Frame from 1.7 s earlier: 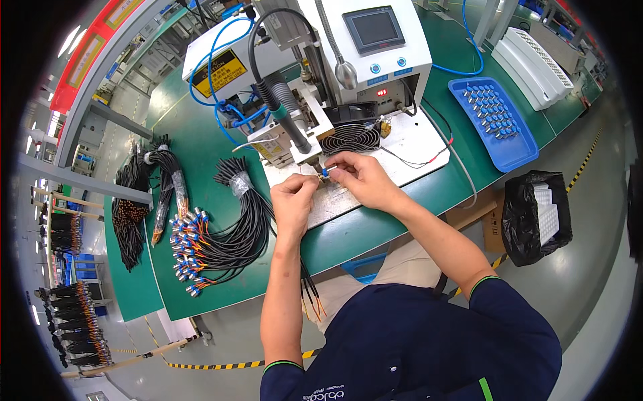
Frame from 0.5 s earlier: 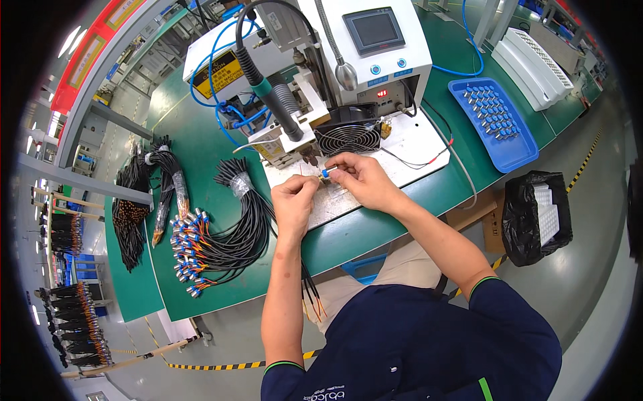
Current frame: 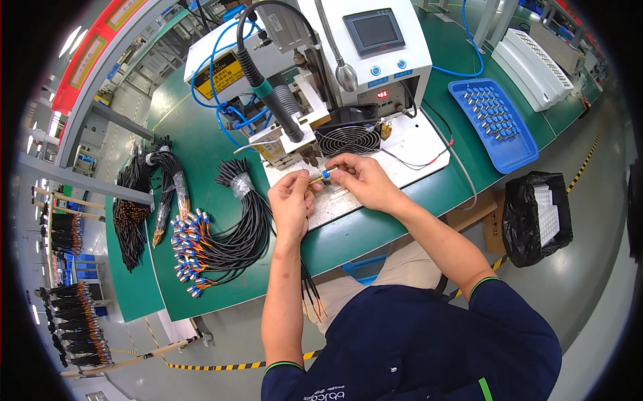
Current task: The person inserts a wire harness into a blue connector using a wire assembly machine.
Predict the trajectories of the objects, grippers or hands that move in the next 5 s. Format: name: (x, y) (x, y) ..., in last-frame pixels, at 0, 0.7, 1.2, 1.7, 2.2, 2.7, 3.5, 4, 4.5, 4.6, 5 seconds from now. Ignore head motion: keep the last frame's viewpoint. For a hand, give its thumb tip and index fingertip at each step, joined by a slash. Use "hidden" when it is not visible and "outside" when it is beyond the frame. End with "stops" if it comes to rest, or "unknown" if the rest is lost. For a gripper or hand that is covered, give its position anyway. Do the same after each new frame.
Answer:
blue and silver connector: (327, 174) (327, 176) (327, 176) (328, 176) (327, 176) (327, 176) (328, 176) (330, 178) (304, 220) (248, 214) hidden
black cable with orange wire ends: (314, 181) (306, 218) (306, 219) (306, 219) (306, 219) (306, 219) (306, 222) (306, 223) (276, 264) (243, 263) hidden
left hand: (302, 174)/(307, 173) (312, 181)/(315, 180) stops
right hand: (332, 177)/(327, 170) (331, 177)/(326, 173) (332, 177)/(326, 173) (332, 178)/(326, 173) (333, 178)/(326, 172) (332, 178)/(327, 172) (332, 178)/(327, 173) (335, 181)/(327, 174) (337, 224)/(325, 208) (348, 226)/(337, 208) (414, 188)/(411, 175)

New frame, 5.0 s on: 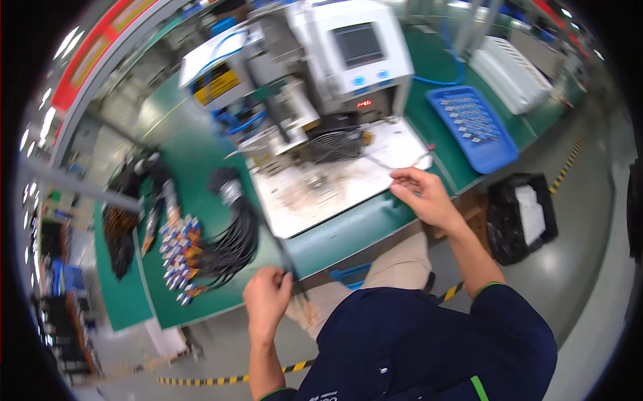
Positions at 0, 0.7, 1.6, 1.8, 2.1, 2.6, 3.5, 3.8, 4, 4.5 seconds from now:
blue and silver connector: hidden hidden (343, 178) (333, 186) (331, 188) (332, 183) (314, 181) (312, 182) (311, 176) (306, 180)
black cable with orange wire ends: (285, 266) (290, 256) (294, 233) (297, 231) (294, 231) (292, 225) (285, 205) stops
left hand: (282, 279)/(275, 280) (299, 280)/(299, 267) (308, 219)/(313, 221) (304, 215)/(310, 214) (296, 210)/(302, 212) (288, 205)/(293, 212) (290, 190)/(292, 189) (292, 189)/(293, 188) (294, 188)/(295, 187) (297, 189)/(297, 189)
right hand: (391, 190)/(388, 178) (471, 141)/(478, 132) (342, 190)/(338, 179) (330, 196)/(327, 187) (328, 197)/(325, 188) (329, 193)/(326, 185) (317, 182)/(310, 176) (314, 182)/(309, 179) (312, 172)/(310, 174) (307, 175)/(309, 178)

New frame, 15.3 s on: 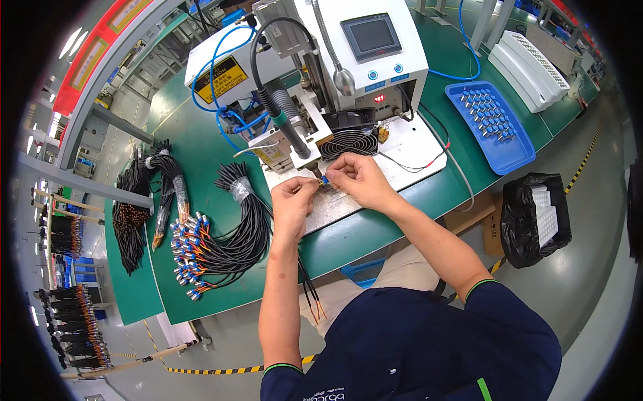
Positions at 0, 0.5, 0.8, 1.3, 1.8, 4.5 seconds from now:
blue and silver connector: (325, 179) (325, 179) (325, 179) (325, 179) (334, 197) hidden
left hand: (314, 184)/(315, 184) (313, 183)/(315, 184) (313, 183)/(315, 185) (313, 183)/(316, 184) (317, 204)/(317, 204) outside

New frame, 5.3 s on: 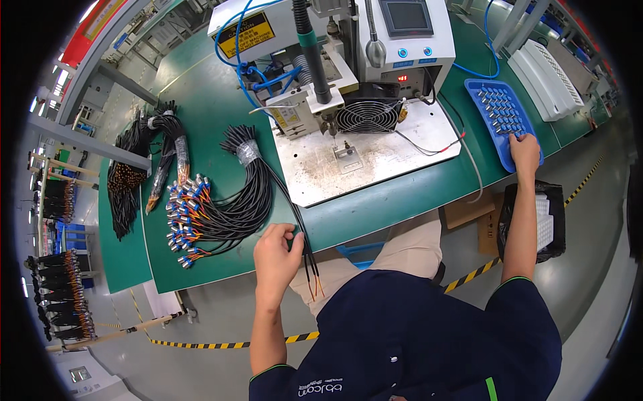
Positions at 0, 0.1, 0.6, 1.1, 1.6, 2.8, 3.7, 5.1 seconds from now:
blue and silver connector: hidden hidden (497, 131) (365, 181) (375, 174) (362, 159) (347, 144) (340, 146)
black cable with orange wire ends: (300, 229) (300, 229) (295, 234) (303, 203) (312, 211) (306, 203) (302, 198) (304, 190)
left hand: (296, 238)/(289, 233) (297, 238)/(290, 234) (295, 254)/(300, 246) (352, 231)/(354, 219) (348, 199)/(353, 208) (308, 167)/(308, 170) (318, 155)/(322, 160) (326, 155)/(328, 154)
right hand: (511, 136)/(520, 140) (510, 136)/(519, 141) (488, 136)/(492, 131) (362, 195)/(363, 177) (371, 188)/(373, 174) (357, 170)/(357, 159) (347, 147)/(342, 141) (342, 149)/(338, 141)

